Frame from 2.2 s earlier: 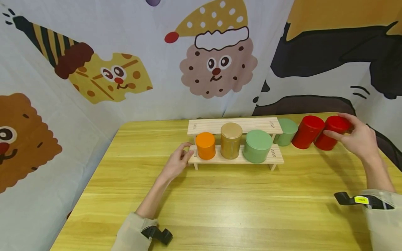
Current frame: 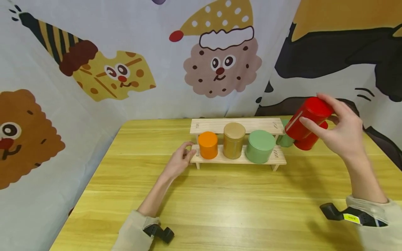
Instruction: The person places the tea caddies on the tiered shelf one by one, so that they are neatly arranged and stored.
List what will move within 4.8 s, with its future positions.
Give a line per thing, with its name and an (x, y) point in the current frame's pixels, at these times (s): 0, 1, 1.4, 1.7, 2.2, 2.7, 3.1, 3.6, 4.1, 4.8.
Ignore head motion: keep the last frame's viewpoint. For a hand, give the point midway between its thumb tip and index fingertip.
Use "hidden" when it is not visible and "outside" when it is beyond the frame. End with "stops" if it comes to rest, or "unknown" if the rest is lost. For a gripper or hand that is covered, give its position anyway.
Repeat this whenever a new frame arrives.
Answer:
red cylindrical tea caddy: (308, 119) (269, 106) (252, 101) (237, 102) (218, 107) (208, 111) stops
right hand: (315, 106) (270, 97) (253, 91) (235, 91) (215, 97) (204, 101) (201, 102) (201, 101) (219, 98) (249, 101)

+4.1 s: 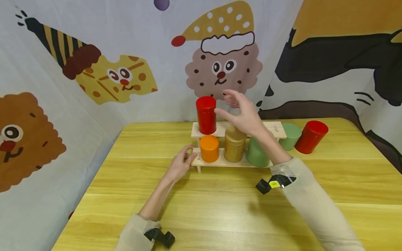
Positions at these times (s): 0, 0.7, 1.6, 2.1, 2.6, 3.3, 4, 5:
red cylindrical tea caddy: (312, 137) (312, 137) (312, 137) (312, 137) (311, 137) (313, 137) (324, 127) (306, 116)
right hand: (220, 101) (250, 104) (298, 111) (319, 118) (317, 126) (320, 128) (331, 117) (313, 105)

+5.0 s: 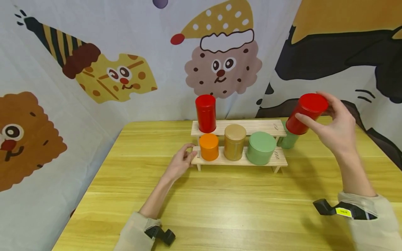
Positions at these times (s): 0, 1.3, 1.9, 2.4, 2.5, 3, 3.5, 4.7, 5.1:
red cylindrical tea caddy: (306, 114) (247, 110) (236, 111) stops
right hand: (313, 103) (248, 100) (236, 102) (233, 103) (233, 103) (237, 103) (254, 104) (297, 115) (299, 119)

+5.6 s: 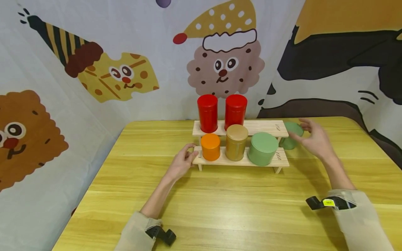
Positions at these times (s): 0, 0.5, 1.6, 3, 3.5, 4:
pale green round tea caddy: (291, 135) (292, 135) (303, 125) (276, 115) (265, 115) (262, 115)
right hand: (297, 125) (294, 129) (309, 119) (283, 108) (270, 108) (265, 109)

